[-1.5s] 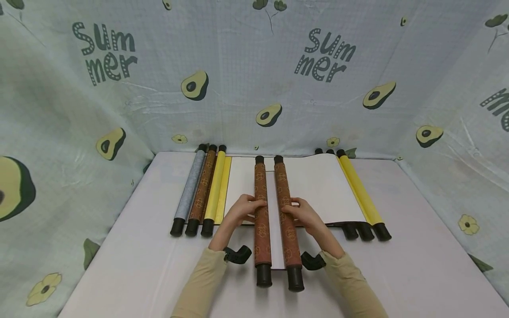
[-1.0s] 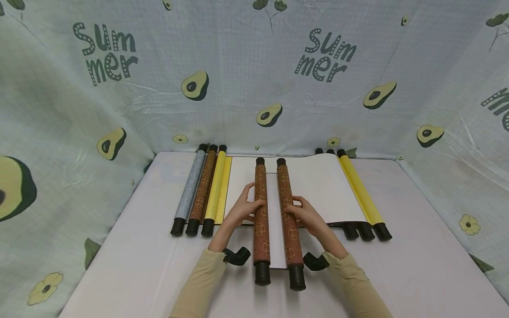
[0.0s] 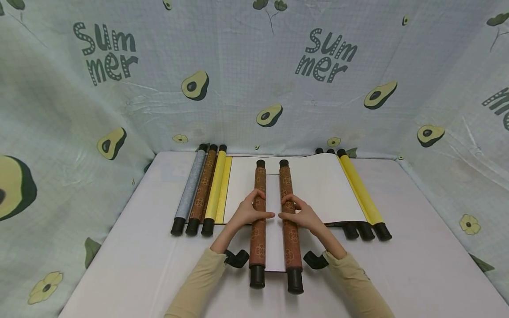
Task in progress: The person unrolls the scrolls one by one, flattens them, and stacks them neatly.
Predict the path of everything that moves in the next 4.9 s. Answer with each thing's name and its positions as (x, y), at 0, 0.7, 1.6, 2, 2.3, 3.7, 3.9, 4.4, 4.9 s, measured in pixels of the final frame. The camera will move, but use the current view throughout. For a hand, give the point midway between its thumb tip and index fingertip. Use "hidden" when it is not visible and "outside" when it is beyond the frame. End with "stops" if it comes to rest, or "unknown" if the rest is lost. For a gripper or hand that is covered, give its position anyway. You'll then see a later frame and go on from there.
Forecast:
left hand: (266, 206) (259, 208) (257, 211) (256, 213) (254, 211) (253, 210) (253, 212) (249, 211) (248, 209)
right hand: (277, 209) (283, 211) (288, 215) (291, 217) (295, 216) (303, 215) (303, 217) (308, 216) (311, 214)

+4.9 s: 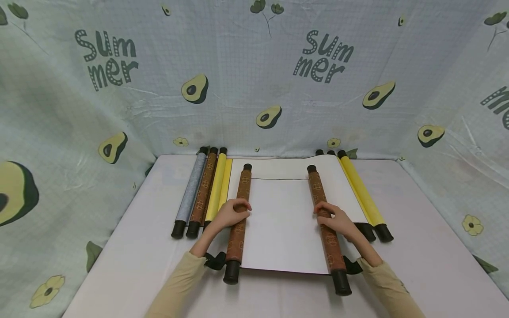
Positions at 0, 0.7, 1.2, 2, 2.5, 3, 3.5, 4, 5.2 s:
left hand: (248, 211) (244, 216) (240, 212) (238, 215) (235, 213) (233, 213) (229, 214) (227, 213) (222, 212)
right hand: (311, 216) (315, 220) (321, 217) (325, 221) (328, 219) (329, 220) (332, 221) (338, 219) (342, 222)

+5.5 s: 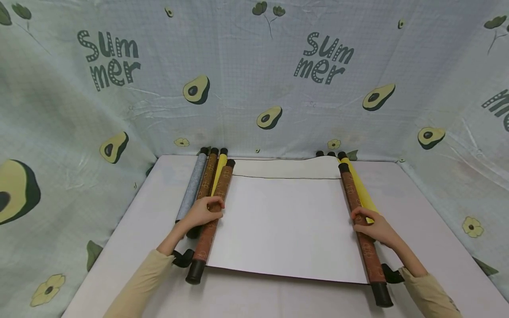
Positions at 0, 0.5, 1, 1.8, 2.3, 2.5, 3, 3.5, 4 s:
left hand: (220, 212) (218, 212) (216, 213) (211, 211) (212, 212) (210, 213) (206, 209) stops
right hand: (347, 222) (351, 224) (354, 225) (362, 223) (363, 226) (365, 225) (366, 223) (369, 223) (372, 225)

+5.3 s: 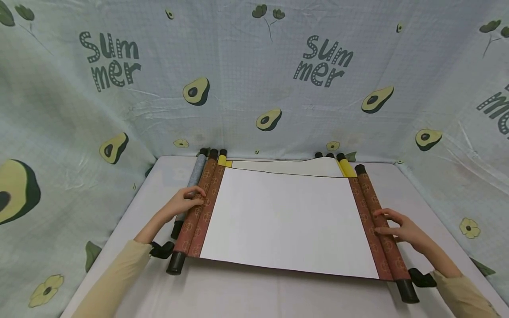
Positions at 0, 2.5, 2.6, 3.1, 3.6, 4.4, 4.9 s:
reddish-brown patterned scroll with white paper: (289, 218) (302, 188) (300, 188) (298, 190) (299, 192) (298, 192) hidden
left hand: (201, 199) (223, 177) (223, 176) (221, 176) (227, 179) (225, 211) unknown
right hand: (371, 221) (379, 186) (378, 186) (373, 189) (366, 190) (379, 213) unknown

